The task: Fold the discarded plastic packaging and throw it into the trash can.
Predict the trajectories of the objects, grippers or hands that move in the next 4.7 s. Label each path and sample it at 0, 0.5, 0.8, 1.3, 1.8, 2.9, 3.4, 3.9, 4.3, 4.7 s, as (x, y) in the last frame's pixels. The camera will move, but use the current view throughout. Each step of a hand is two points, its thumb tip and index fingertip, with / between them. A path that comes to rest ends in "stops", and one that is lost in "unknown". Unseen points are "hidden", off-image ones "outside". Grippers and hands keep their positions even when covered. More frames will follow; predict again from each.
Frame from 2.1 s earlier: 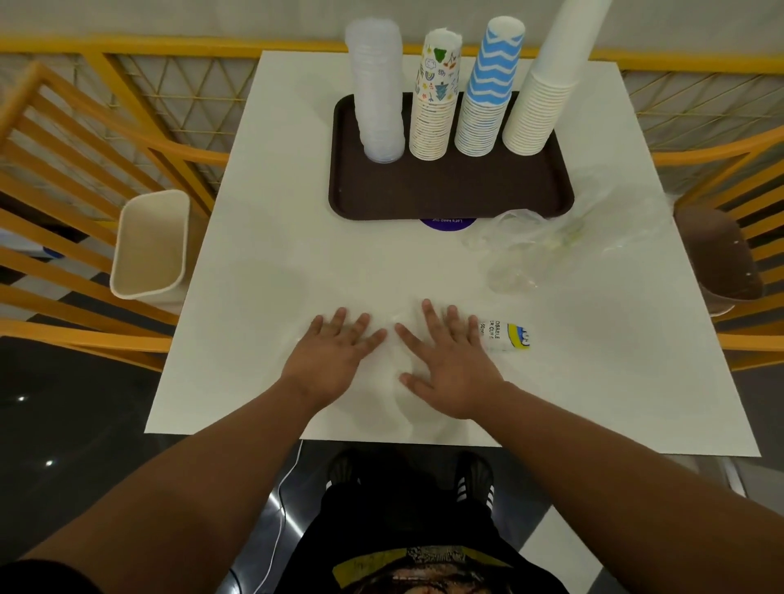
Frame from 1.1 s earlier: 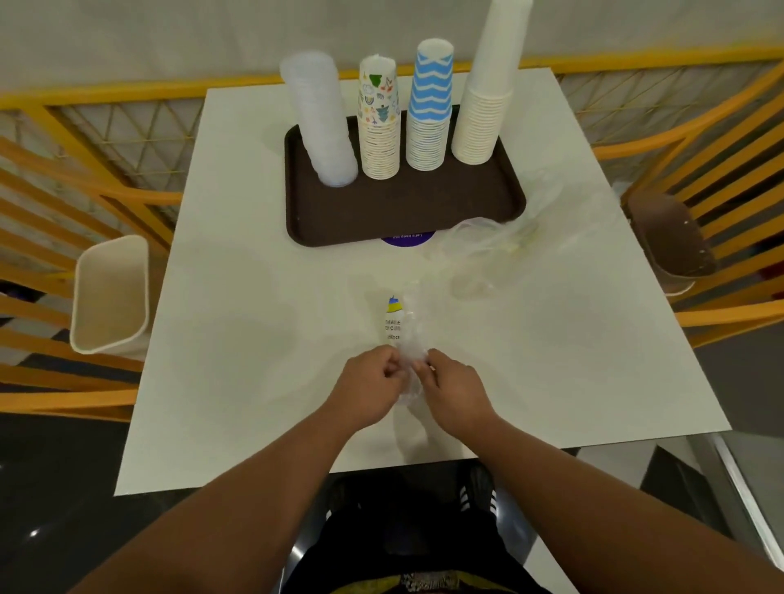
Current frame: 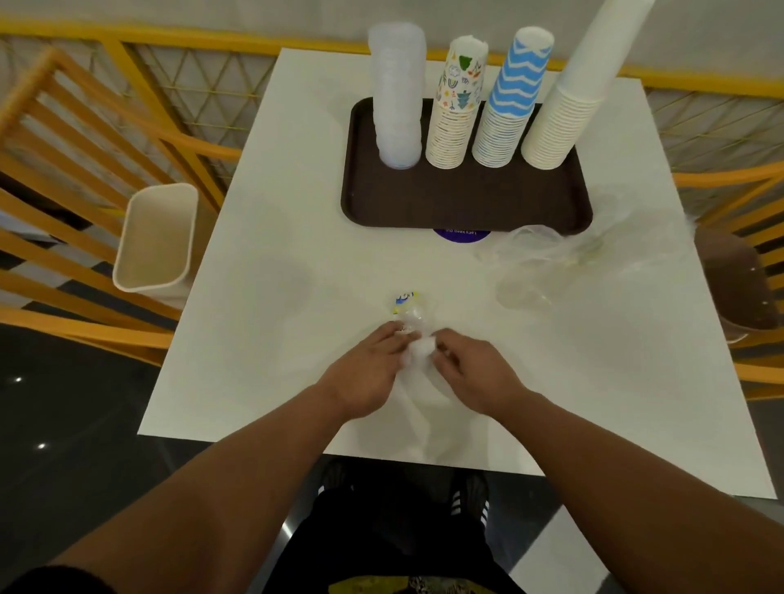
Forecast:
clear plastic wrapper with yellow and blue label: (416, 331) (409, 320) (412, 327) (381, 312) (319, 267) hidden hidden hidden hidden hidden
left hand: (392, 363)/(408, 355) (395, 312)/(388, 291) (408, 307)/(396, 311) (375, 292)/(379, 291) (320, 256)/(329, 254) unknown
right hand: (434, 350)/(432, 352) (425, 300)/(429, 317) (418, 306)/(424, 321) (383, 289)/(377, 297) (323, 254)/(311, 254) (202, 208)/(208, 213) (200, 206)/(204, 211) (149, 156)/(163, 167) (346, 210)/(345, 215) (529, 281)/(515, 288)

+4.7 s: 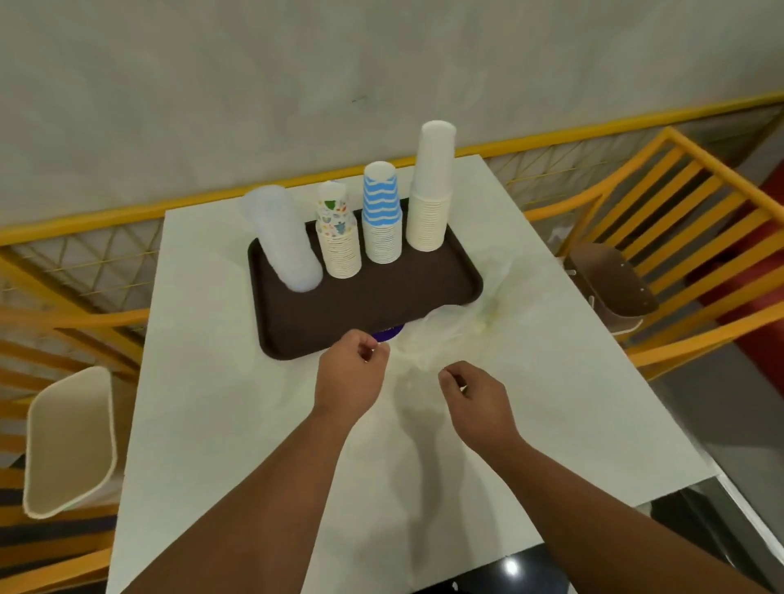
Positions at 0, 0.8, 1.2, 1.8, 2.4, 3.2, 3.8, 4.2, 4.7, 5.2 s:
clear plastic sleeve: (443, 325) (472, 308) (503, 268) (440, 316) (371, 362) (360, 350) (384, 477) (382, 452) (404, 462) (400, 465)
left hand: (383, 341)/(376, 346) (455, 293)/(456, 291) (491, 248)/(500, 249) (411, 366)/(416, 366) (357, 361)/(363, 374) (334, 343)/(292, 274) (339, 505)/(342, 496) (323, 460)/(318, 453) (397, 492)/(411, 454) (329, 498)/(345, 476)
right hand: (446, 372)/(438, 382) (489, 329)/(512, 296) (497, 328)/(509, 301) (456, 290)/(458, 291) (383, 336)/(371, 343) (378, 339)/(375, 332) (433, 484)/(421, 475) (429, 437)/(446, 444) (474, 437)/(461, 411) (445, 482)/(436, 457)

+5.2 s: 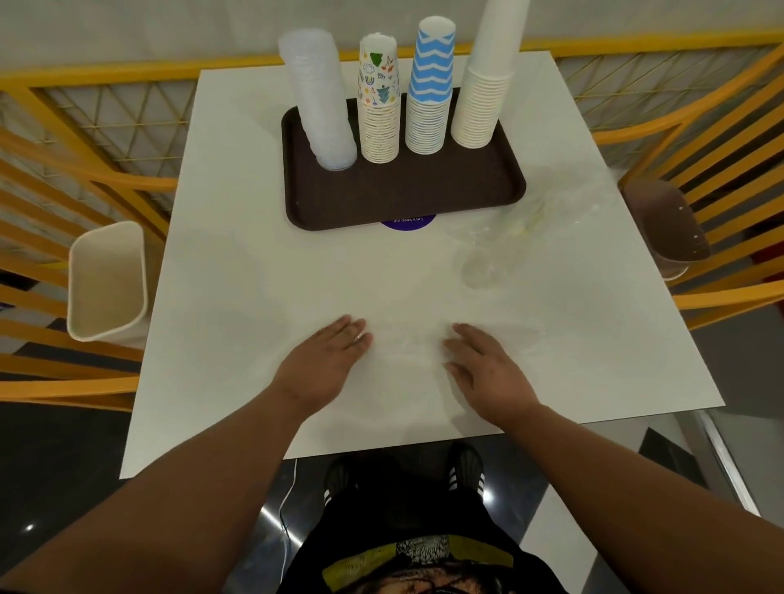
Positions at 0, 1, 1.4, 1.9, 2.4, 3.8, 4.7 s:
clear plastic sleeve: (408, 344) (436, 353) (409, 351) (480, 331) (494, 333) (517, 356) (494, 287)
left hand: (337, 358)/(354, 347) (418, 374)/(434, 343) (357, 368)/(373, 361) (461, 316)/(465, 305) (467, 341)/(468, 344) (515, 355)/(510, 353) (496, 267)/(493, 262)
right hand: (450, 361)/(445, 342) (482, 327)/(487, 313) (433, 379)/(434, 334) (465, 339)/(470, 378) (489, 327)/(481, 324) (523, 371)/(520, 368) (494, 279)/(494, 289)

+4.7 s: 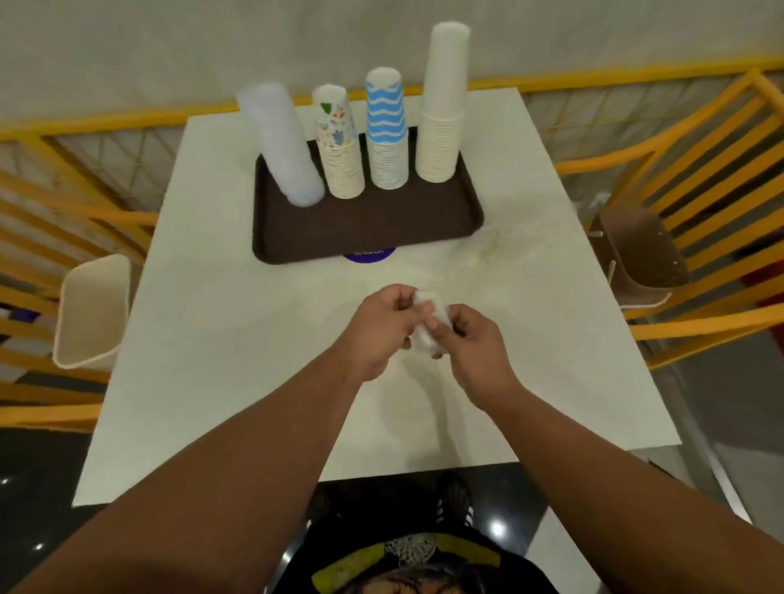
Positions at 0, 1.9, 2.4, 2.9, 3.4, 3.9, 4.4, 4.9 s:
yellowish clear plastic sleeve: (480, 263) (480, 263) (480, 263) (480, 263) (480, 263) (462, 239) (452, 237) (378, 293)
right hand: (425, 314)/(427, 324) (134, 290)/(135, 296) (67, 260)/(84, 256) (243, 238)/(244, 234) (511, 275)/(505, 277) (522, 249)/(507, 259) (464, 223)/(460, 211) (418, 305)/(399, 284)

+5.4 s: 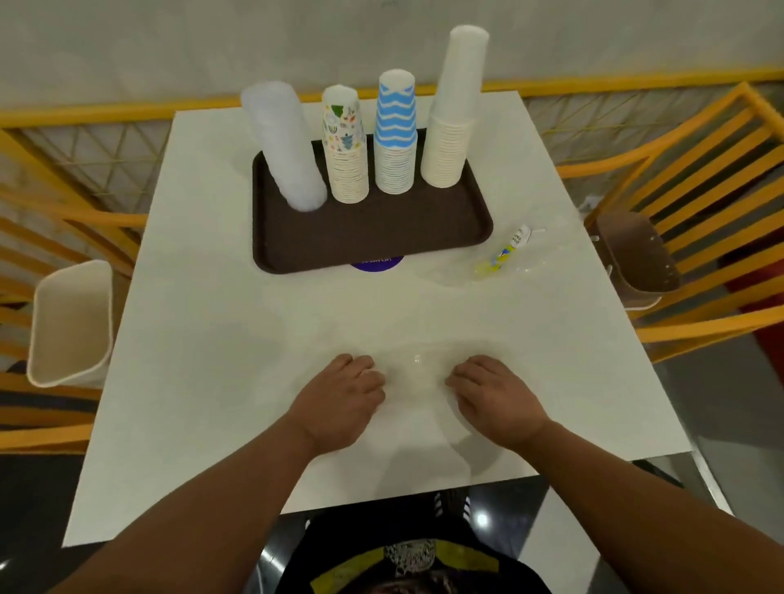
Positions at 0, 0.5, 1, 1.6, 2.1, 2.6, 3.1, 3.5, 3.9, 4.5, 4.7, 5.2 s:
yellowish clear plastic sleeve: (414, 371) (404, 359) (413, 356) (389, 352) (411, 350) (411, 344) (415, 349) (385, 349) (417, 349) (383, 331) (384, 311) (389, 309)
left hand: (374, 404)/(374, 402) (356, 355)/(352, 351) (418, 397)/(423, 352) (331, 370)/(318, 344) (378, 367)/(374, 364) (380, 330)/(380, 305) (432, 377)/(434, 338) (345, 356)/(327, 326) (396, 350)/(405, 349) (380, 297)/(399, 304) (384, 303)/(399, 315) (394, 296)/(388, 281)
right hand: (461, 398)/(452, 385) (468, 347)/(467, 351) (468, 340)/(469, 324) (452, 380)/(441, 366) (466, 353)/(457, 349) (466, 341)/(465, 341) (430, 362)/(433, 330) (428, 376)/(434, 335) (437, 385)/(430, 352) (408, 341)/(413, 325) (403, 284)/(403, 268) (400, 271)/(411, 248)

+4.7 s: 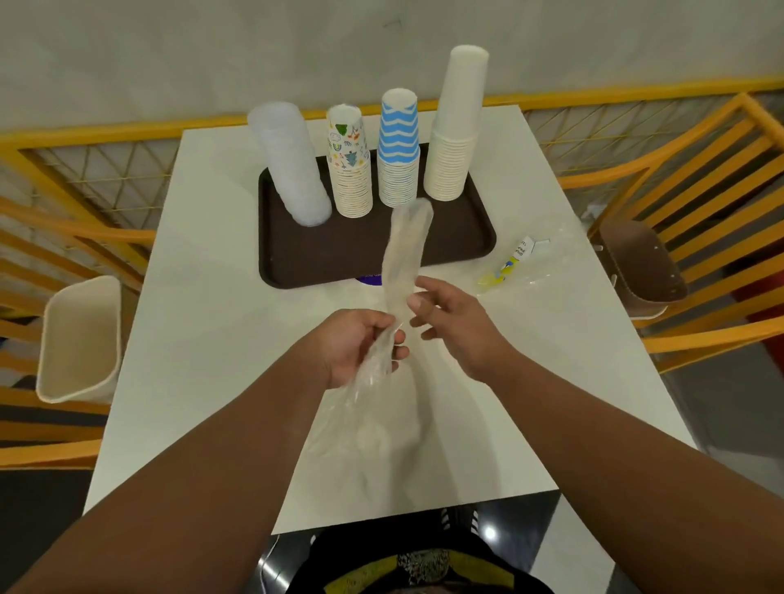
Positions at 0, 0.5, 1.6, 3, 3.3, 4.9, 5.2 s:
yellowish clear plastic sleeve: (390, 325) (393, 323) (401, 265) (384, 355) (338, 361) hidden hidden
left hand: (389, 318)/(405, 330) (399, 311)/(393, 296) (397, 271)/(400, 250) (373, 339)/(359, 348) (342, 336)/(340, 341) unknown
right hand: (408, 299)/(409, 283) (405, 286)/(416, 263) (413, 291)/(412, 242) (383, 357)/(398, 346) (333, 330)/(330, 336) (118, 309)/(122, 314) (119, 307)/(124, 314)

